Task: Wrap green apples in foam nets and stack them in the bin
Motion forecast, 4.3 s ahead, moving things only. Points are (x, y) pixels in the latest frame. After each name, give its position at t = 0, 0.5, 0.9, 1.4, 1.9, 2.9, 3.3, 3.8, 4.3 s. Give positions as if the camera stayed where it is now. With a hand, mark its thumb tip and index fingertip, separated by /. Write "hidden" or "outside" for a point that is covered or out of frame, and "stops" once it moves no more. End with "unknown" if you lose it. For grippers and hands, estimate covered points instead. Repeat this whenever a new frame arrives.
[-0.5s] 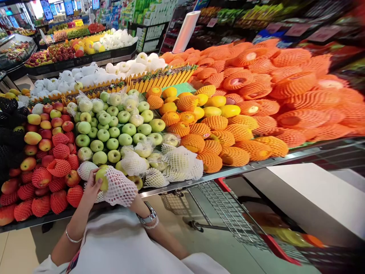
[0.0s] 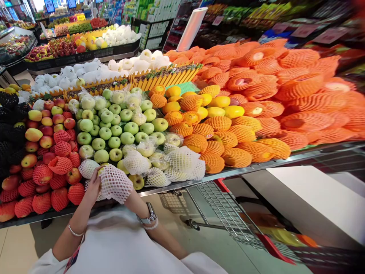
white foam net: (115, 183) (107, 182) (105, 183) (103, 183) (108, 186) (99, 196) (83, 186) (77, 186) (103, 165)
green apple: (103, 174) (98, 179) (101, 180) (101, 181) (106, 185) (100, 197) (84, 188) (77, 186) (102, 166)
green apple: (106, 168) (106, 168) (106, 168) (106, 168) (106, 168) (106, 168) (106, 168) (103, 169) (126, 174)
left hand: (102, 173)/(104, 168) (93, 172)/(91, 167) (92, 179)/(91, 170) (95, 180)/(92, 173) (103, 185)/(99, 178) (86, 194)/(89, 180) (76, 187)/(79, 178) (78, 191)/(76, 182) (102, 175)/(102, 161)

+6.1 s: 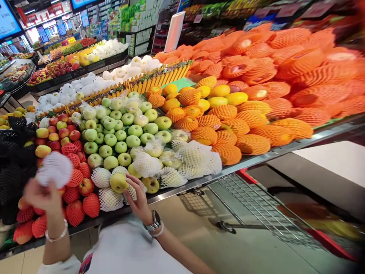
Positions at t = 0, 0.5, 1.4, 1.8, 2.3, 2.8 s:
white foam net: (55, 169) (113, 181) (128, 197) (128, 197) (123, 198) (122, 197)
left hand: (51, 174)/(41, 167) (103, 183)/(105, 180) (125, 205)/(128, 198) (124, 203)/(129, 198) (113, 196)/(116, 189) (113, 196)/(115, 190)
right hand: (126, 190)/(124, 180) (123, 193)/(120, 186) (140, 201)/(129, 200) (136, 202)/(128, 205) (131, 212)/(126, 215) (124, 202)/(116, 198)

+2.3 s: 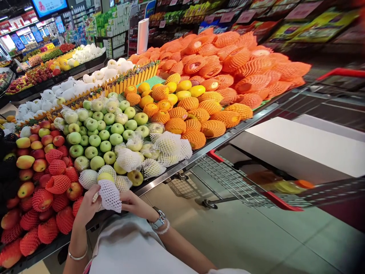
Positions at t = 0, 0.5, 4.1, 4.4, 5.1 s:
green apple: (106, 180) (106, 180) (102, 198) (100, 199) (106, 194)
left hand: (101, 196)/(103, 188) (99, 196)/(102, 189) (107, 204)/(103, 188) (90, 196)/(96, 192) (99, 195)/(102, 187)
right hand: (116, 207)/(113, 212) (110, 200)/(102, 197) unknown

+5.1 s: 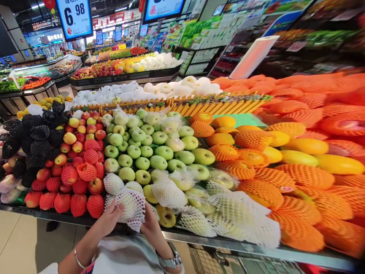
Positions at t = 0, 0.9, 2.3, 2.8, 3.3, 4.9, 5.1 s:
green apple: (127, 205) (121, 205) (120, 207) (123, 193) (124, 194) (128, 192) (128, 192)
white foam net: (131, 207) (123, 208) (121, 208) (122, 193) (124, 193) (128, 192) (128, 192)
white foam net: (35, 110) (35, 110) (35, 110) (35, 110) (35, 110) hidden (130, 170)
left hand: (123, 202)/(124, 195) (113, 198)/(119, 196) (124, 218)/(119, 193) (96, 185)/(96, 177) (41, 166)/(38, 162) unknown
right hand: (131, 216)/(134, 196) (119, 214)/(127, 195) (116, 229)/(118, 195) (120, 202)/(120, 186) (127, 205)/(125, 191) (152, 188)/(145, 182) (154, 187)/(146, 178)

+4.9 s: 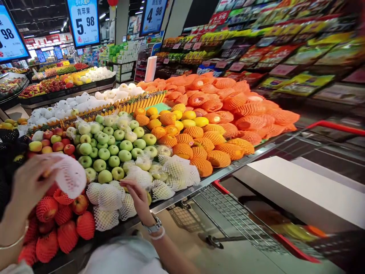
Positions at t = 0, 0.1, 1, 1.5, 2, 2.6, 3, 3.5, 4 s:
white foam net: hidden (108, 179) (123, 205) (119, 207) (114, 206) (110, 206) (114, 209) (114, 218) (127, 222)
right hand: (127, 184)/(121, 182) (128, 183)/(120, 178) (130, 205)/(128, 202) (129, 211)/(122, 200) (127, 215)/(119, 201) (126, 210)/(120, 213) (130, 213)/(130, 224) (123, 219)/(126, 233) (125, 220)/(119, 214)

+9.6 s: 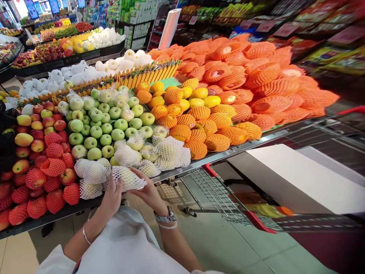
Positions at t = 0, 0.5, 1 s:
right hand: (127, 189)/(130, 167) (134, 183)/(130, 170) (129, 182)/(127, 170)

